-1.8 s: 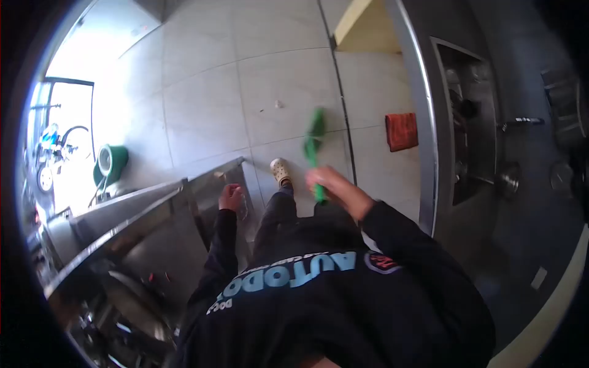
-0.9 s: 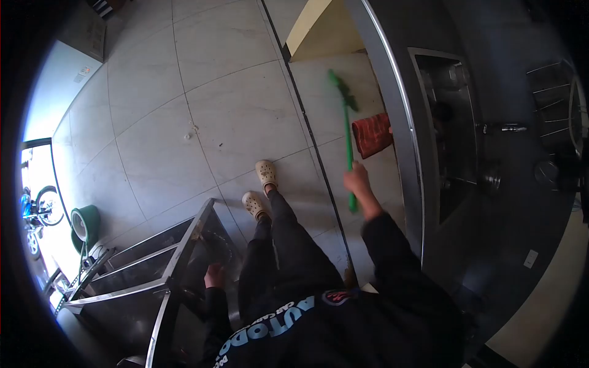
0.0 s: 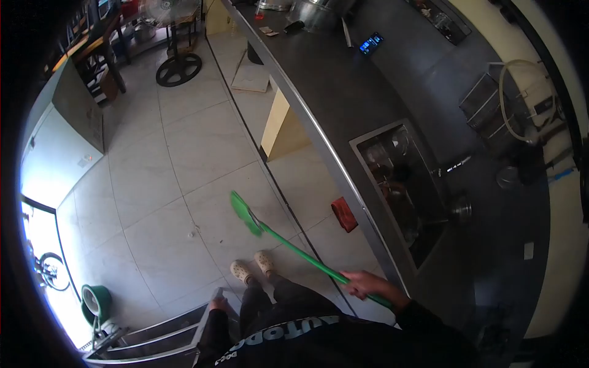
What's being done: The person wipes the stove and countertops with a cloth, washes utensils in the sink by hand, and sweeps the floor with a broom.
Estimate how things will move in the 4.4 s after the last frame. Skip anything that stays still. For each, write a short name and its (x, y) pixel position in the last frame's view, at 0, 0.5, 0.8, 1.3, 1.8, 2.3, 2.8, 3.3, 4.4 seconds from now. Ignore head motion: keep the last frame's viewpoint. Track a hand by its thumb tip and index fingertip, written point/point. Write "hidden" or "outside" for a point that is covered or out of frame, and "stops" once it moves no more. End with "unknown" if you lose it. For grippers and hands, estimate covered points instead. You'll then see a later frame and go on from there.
green broom: (293, 247) (322, 308) (251, 254) (178, 255) (175, 175) (130, 185) (85, 193) (89, 249) (50, 209)
left hand: (227, 300)/(224, 301) (210, 289)/(210, 289) (201, 295)/(201, 296) (199, 288)/(200, 290) (183, 273)/(184, 275) (203, 275)/(206, 277) (160, 270)/(163, 273) (129, 228)/(132, 232) (108, 229)/(112, 231)
right hand: (343, 286)/(338, 276) (334, 311)/(338, 313) (253, 272)/(257, 276) (195, 269)/(194, 270) (235, 159)/(233, 161) (136, 184)/(140, 177) (98, 171)/(98, 174) (91, 232)/(88, 230) (48, 188)/(50, 187)

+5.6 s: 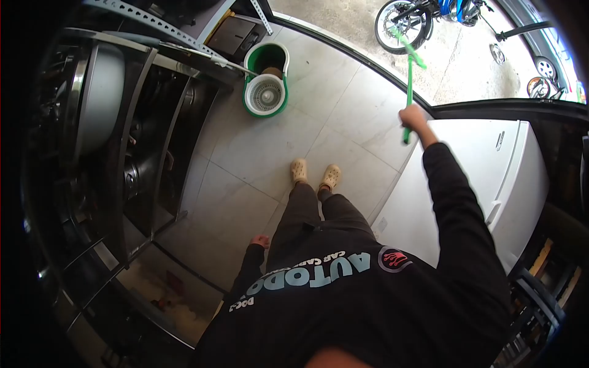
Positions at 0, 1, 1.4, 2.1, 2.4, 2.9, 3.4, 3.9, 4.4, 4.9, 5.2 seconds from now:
green broom: (410, 85) (423, 107) (396, 91) (436, 120) (400, 191) (447, 53) (417, 47) (412, 23) (450, 46) (467, 74) (464, 78)
left hand: (267, 236)/(266, 237) (262, 82)/(261, 84) (274, 72)/(272, 73) (286, 74)/(283, 74) (294, 75)/(292, 76) (329, 75)/(326, 75) (341, 87)/(335, 87) (330, 106)/(324, 108) (326, 75)/(321, 76) (396, 128)/(389, 131) (495, 9)/(492, 11)
right hand: (400, 114)/(404, 119) (411, 212)/(421, 207) (414, 99)/(407, 111) (420, 179)/(417, 182) (412, 199)/(415, 205) (443, 82)/(445, 83) (451, 77)/(449, 80) (452, 58)/(450, 59) (496, 76)/(493, 75) (467, 93)/(468, 94) (466, 94)/(467, 97)

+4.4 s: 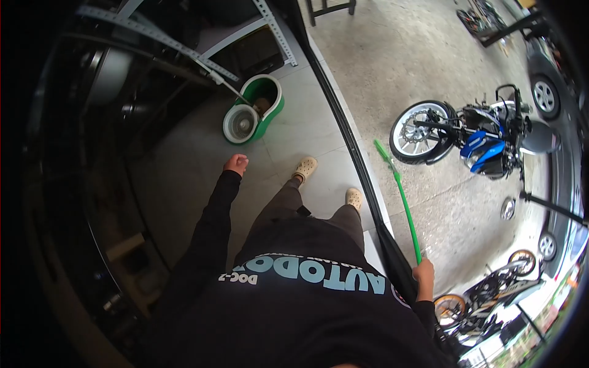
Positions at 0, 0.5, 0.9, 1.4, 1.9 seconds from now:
green broom: (405, 202) (426, 226) (416, 229) (420, 232) (416, 236)
left hand: (247, 162)/(245, 160) (273, 236)/(268, 234) (456, 233)/(453, 229) (477, 271)/(475, 266) (469, 273)/(467, 266)
right hand: (420, 265)/(422, 261) (407, 243)/(408, 244) (401, 245)/(402, 247) (407, 259)/(406, 260) (350, 243)/(354, 243)

